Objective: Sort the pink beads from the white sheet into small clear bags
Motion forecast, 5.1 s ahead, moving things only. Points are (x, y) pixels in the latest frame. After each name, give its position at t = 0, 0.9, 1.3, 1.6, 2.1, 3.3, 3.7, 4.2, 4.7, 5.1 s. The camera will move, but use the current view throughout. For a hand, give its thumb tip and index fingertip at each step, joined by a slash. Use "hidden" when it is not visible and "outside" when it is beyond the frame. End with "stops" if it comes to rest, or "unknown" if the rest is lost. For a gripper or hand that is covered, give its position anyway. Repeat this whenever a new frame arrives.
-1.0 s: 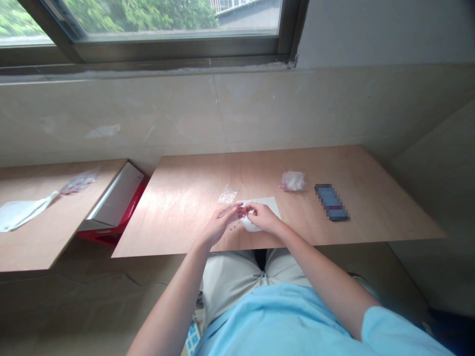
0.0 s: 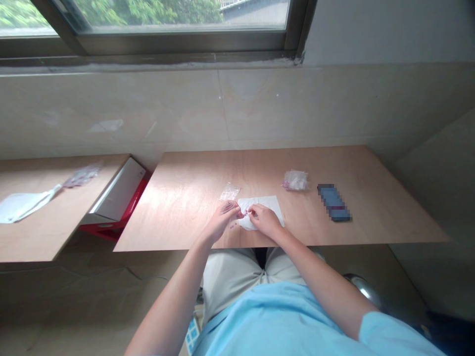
left hand: (241, 208)/(240, 209) (246, 215)/(245, 214) (243, 213)/(243, 213) (244, 212)/(243, 214) (246, 214)/(244, 214) (245, 213)/(244, 215) (244, 211)/(243, 213) (245, 211)/(245, 212) (249, 214)/(248, 215) (254, 218)/(253, 218)
right hand: (252, 214)/(248, 213) (248, 201)/(246, 203) (249, 207)/(245, 207) (248, 211)/(247, 212) (246, 204)/(243, 205) (254, 200)/(252, 202) (262, 214)/(256, 207) (260, 214)/(257, 211) (267, 197)/(265, 203) (254, 205)/(251, 206)

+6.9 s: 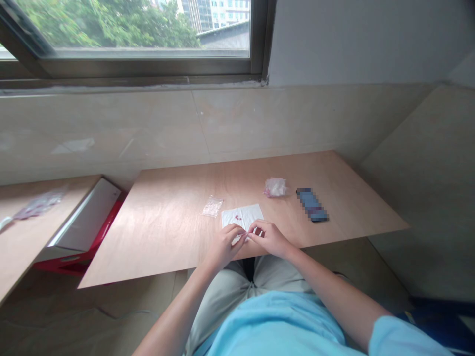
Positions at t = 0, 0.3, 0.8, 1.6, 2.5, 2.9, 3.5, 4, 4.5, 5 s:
small clear plastic bag: (245, 236) (245, 237) (245, 237) (245, 238) (247, 240) (248, 239) (246, 238) (244, 237) (256, 213) (275, 187)
left hand: (246, 237)/(248, 237) (246, 237)/(248, 237) (245, 237)/(247, 239) (245, 237)/(247, 239) (245, 235)/(246, 236) (245, 233)/(245, 236) (241, 232)/(243, 233) (236, 226)/(237, 228) (236, 228)/(233, 216) (211, 209)/(208, 206)
right hand: (249, 234)/(250, 236) (249, 235)/(250, 237) (248, 235)/(249, 237) (250, 235)/(249, 237) (250, 234)/(249, 237) (251, 234)/(251, 236) (250, 233)/(250, 236) (250, 228)/(248, 230) (261, 206)/(259, 205) (282, 187)/(282, 178)

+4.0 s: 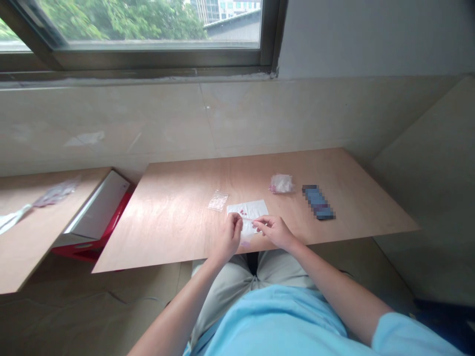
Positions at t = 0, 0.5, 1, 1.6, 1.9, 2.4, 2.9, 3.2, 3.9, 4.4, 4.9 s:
small clear plastic bag: (248, 231) (261, 208) (279, 183) stops
small clear plastic bag: (218, 201) (218, 201) (218, 201) (221, 198) (234, 209) (249, 227) (245, 235) (246, 242) hidden hidden hidden
left hand: (241, 221)/(242, 222) (240, 222)/(238, 211) (216, 203)/(213, 200) (224, 196)/(218, 189) (237, 212)/(229, 194) (256, 236)/(251, 213) (253, 239)/(253, 228) (255, 252)/(253, 228) (248, 255)/(255, 239) (247, 257)/(251, 249) (245, 257)/(249, 249)
right hand: (255, 223)/(253, 225) (266, 201)/(264, 200) (287, 183)/(287, 174) (268, 219)/(264, 217) (262, 221)/(259, 219) (254, 227)/(255, 232) (251, 243)/(243, 234) (250, 256)/(239, 243) (248, 268)/(246, 261) (248, 267)/(247, 264) (247, 265)/(241, 262)

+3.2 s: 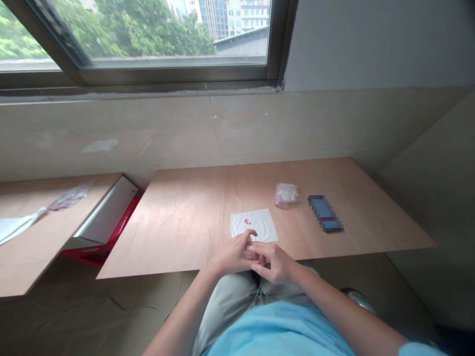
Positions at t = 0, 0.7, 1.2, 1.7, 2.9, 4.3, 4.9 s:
small clear plastic bag: (252, 253) hidden hidden hidden (234, 222) stops
left hand: (260, 264)/(259, 238) (252, 266)/(260, 250) (251, 269)/(255, 260) (250, 268)/(254, 260) (239, 225)/(238, 223) stops
right hand: (255, 269)/(244, 254) (252, 280)/(250, 273) (252, 279)/(251, 276) (252, 278)/(246, 273) (249, 213)/(247, 218) (246, 222)/(244, 223) (244, 219)/(241, 219)

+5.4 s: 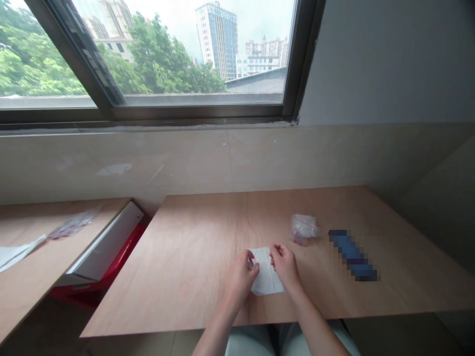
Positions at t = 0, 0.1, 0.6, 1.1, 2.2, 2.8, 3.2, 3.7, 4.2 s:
small clear plastic bag: (251, 263) (251, 263) (258, 265) (269, 266) (284, 280) stops
left hand: (257, 264)/(254, 260) (257, 263)/(255, 260) (256, 268)/(257, 261) (271, 265)/(269, 254) (284, 273)/(283, 277) (282, 271)/(281, 275) stops
right hand: (269, 246)/(267, 252) (267, 246)/(265, 251) (258, 268)/(255, 265) (281, 265)/(278, 265) (289, 272)/(287, 270) stops

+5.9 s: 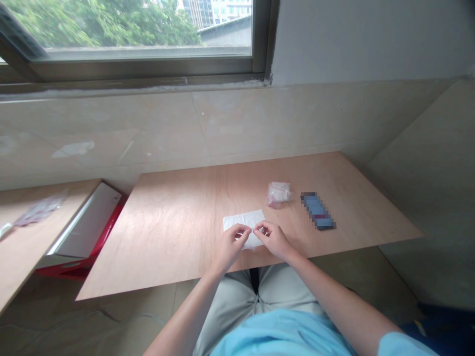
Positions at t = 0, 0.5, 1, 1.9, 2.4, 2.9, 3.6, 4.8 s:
left hand: (249, 230)/(252, 233) (250, 230)/(253, 234) (247, 228)/(252, 230) (241, 226)/(245, 226) (245, 226)/(246, 223) (249, 233)/(250, 238) stops

